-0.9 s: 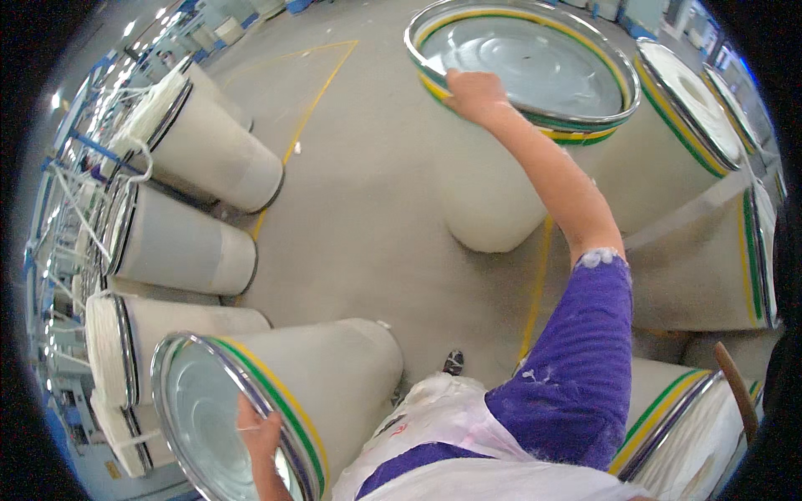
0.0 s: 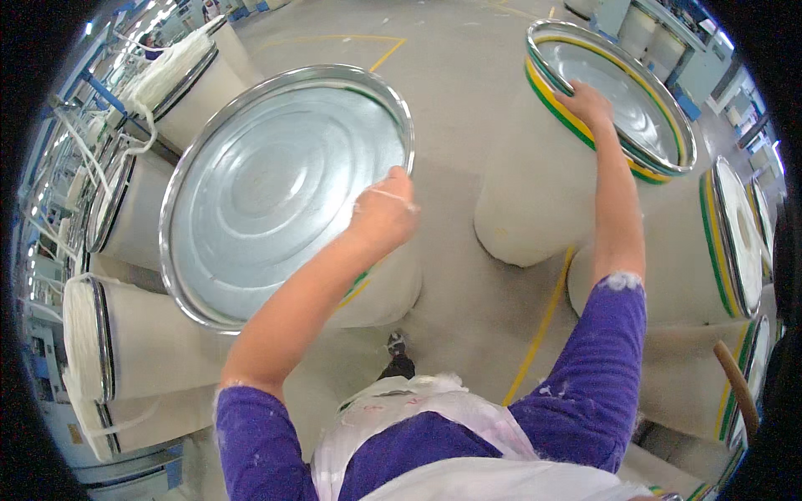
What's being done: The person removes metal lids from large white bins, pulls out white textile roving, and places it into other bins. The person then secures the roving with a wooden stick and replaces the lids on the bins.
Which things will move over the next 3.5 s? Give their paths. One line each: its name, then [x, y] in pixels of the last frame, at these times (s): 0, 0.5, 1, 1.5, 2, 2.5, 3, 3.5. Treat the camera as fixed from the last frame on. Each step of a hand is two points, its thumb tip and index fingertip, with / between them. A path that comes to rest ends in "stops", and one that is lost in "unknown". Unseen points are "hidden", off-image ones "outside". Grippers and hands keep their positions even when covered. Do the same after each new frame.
white bin with metal top and green-yellow stripes: [307, 219] [331, 140] [321, 144] [382, 66] [419, 47] [443, 20] [455, 11] [451, 28]
white bin with metal top and green-yellow stripes: [570, 150] [570, 125] [571, 112] [571, 104] [562, 93] [567, 55] [575, 58] [576, 81]
left hand: [416, 208]/[397, 187] [449, 130]/[438, 115] [430, 109]/[411, 98] [351, 135]/[367, 108] [452, 65]/[475, 41] [490, 39]/[501, 21] [484, 35]/[503, 22] [474, 30]/[492, 19]
right hand: [559, 95]/[571, 90] [585, 99]/[598, 99] [598, 106]/[612, 113] [604, 113]/[618, 120] [609, 120]/[621, 113] [532, 52]/[539, 48] [543, 47]/[546, 45] [549, 49]/[555, 49]

